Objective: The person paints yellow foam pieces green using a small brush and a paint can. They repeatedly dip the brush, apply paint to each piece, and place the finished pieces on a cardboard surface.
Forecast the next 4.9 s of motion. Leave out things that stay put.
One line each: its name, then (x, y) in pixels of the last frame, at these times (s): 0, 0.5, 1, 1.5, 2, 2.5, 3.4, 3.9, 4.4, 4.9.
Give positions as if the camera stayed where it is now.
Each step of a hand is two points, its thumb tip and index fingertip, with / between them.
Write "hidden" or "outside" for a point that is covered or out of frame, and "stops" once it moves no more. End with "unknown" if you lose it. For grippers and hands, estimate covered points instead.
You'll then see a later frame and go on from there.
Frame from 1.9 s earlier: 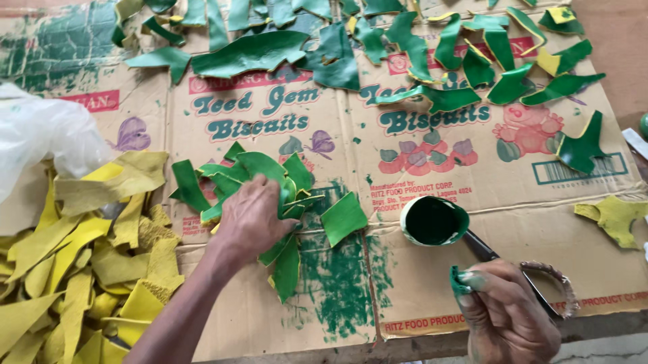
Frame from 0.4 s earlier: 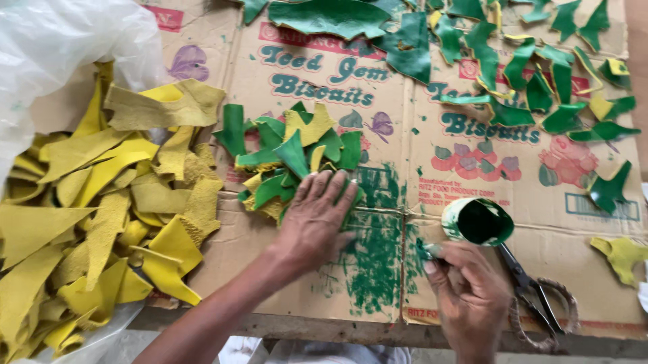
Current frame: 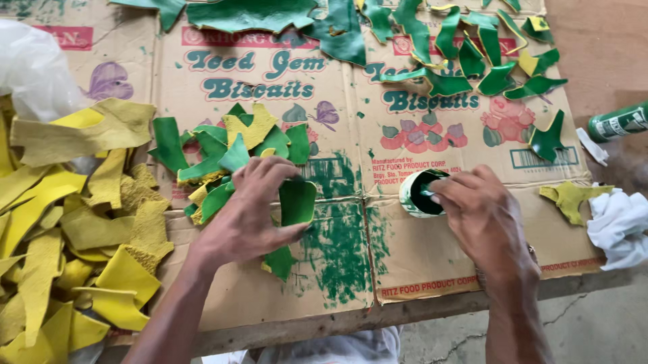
small paint-stained sponge brush: (429, 188) (435, 191) (436, 185) (403, 224) (356, 218) (354, 261) (349, 268) (332, 211) (334, 244) (343, 221)
squarish green foam piece: (297, 202) (349, 239) (344, 239) (347, 232) (346, 234) (346, 230) (346, 230) (341, 240) (343, 264) (348, 248)
left hand: (304, 233)/(300, 177) (331, 260)/(324, 200) (333, 264)/(331, 206) (331, 253)/(333, 205) (329, 255)/(331, 206) (326, 249)/(328, 203) (323, 241)/(316, 198) (298, 229)/(308, 199) (311, 230)/(316, 200) (344, 269)/(319, 210)
right hand: (439, 195)/(434, 186) (442, 196)/(439, 185) (444, 200)/(437, 183) (410, 235)/(411, 224) (362, 222)/(356, 211) (366, 268)/(354, 256) (356, 273)/(347, 263) (343, 217)/(334, 207) (346, 253)/(336, 242) (350, 229)/(347, 218)

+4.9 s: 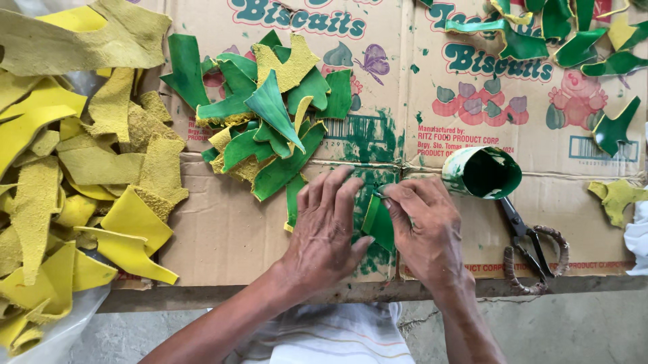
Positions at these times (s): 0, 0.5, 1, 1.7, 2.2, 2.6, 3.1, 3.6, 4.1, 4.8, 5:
small paint-stained sponge brush: (381, 192) (373, 205) (369, 226) (418, 215) (403, 209) (418, 220) (383, 255) (371, 259) (362, 272) (428, 250) (410, 238)
squarish green foam piece: (378, 220) (373, 212) (386, 203) (386, 214) (383, 215) (385, 216) (385, 214) (385, 214) (385, 213) (390, 224) (406, 170)
left hand: (368, 241)/(358, 176) (370, 242)/(357, 179) (367, 169)/(372, 158) (366, 170)/(373, 148) (364, 169)/(370, 146) (366, 169)/(371, 146) (368, 170)/(371, 144) (366, 167)/(370, 143) (365, 164)/(370, 143) (374, 245)/(426, 176) (391, 195)/(439, 115)
right hand: (386, 202)/(386, 190) (382, 215)/(375, 200) (382, 235)/(372, 219) (425, 219)/(425, 207) (409, 211)/(407, 201) (423, 225)/(424, 216) (386, 267)/(380, 255) (379, 272)/(372, 258) (379, 281)/(368, 266) (430, 259)/(440, 250) (408, 247)/(419, 236)

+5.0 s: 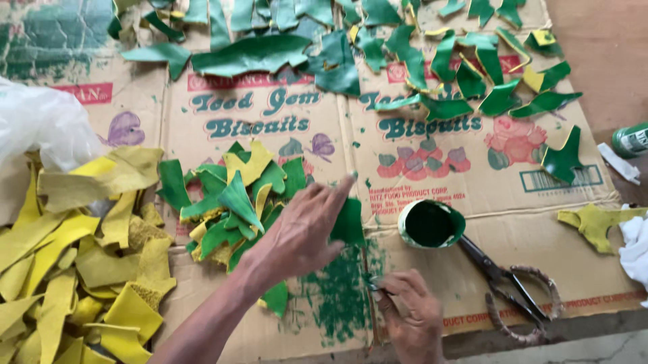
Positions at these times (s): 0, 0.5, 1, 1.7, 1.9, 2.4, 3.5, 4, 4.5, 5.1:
small paint-stained sponge brush: (373, 284) (360, 278) (361, 277) (372, 260) (370, 262) (368, 265) (318, 227) (317, 268) (326, 301) (347, 276)
squarish green foam piece: (348, 222) (391, 96) (387, 85) stops
long green foam strip: (260, 238) (260, 238) (260, 238) (260, 238) (279, 220) (275, 247) (339, 266) (340, 263) (343, 258) (345, 264)
teal-green triangular foam piece: (240, 200) (240, 200) (240, 200) (240, 200) (240, 200) (240, 200) (240, 200) (240, 200) (242, 179) (246, 177)
left hand: (336, 246)/(349, 175) (390, 115)/(378, 44) (398, 85)/(398, 14) (250, 193)/(258, 173) (275, 228)/(269, 217) (266, 275)/(257, 253) (321, 318)/(319, 306) (311, 314)/(313, 310) (316, 221)/(322, 216) (318, 221)/(318, 220)
right hand: (376, 293)/(378, 280) (361, 278)/(365, 270) (358, 277)/(364, 269) (369, 267)/(373, 255) (368, 271)/(371, 259) (366, 275)/(368, 264) (326, 229)/(318, 220) (330, 276)/(317, 263) (342, 307)/(323, 292) (348, 281)/(336, 274)

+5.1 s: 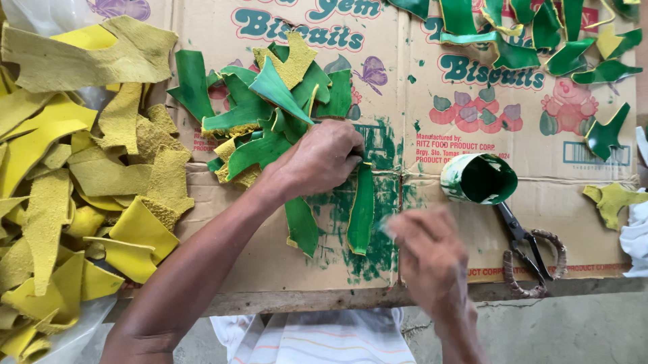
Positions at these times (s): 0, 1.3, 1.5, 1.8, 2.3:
small paint-stained sponge brush: (388, 226) (362, 239) (377, 238) (368, 208) (366, 212)
right hand: (386, 231)/(378, 222) (376, 249)/(364, 237) (385, 243)/(372, 236) (380, 210)/(368, 198) (381, 212)/(367, 202)

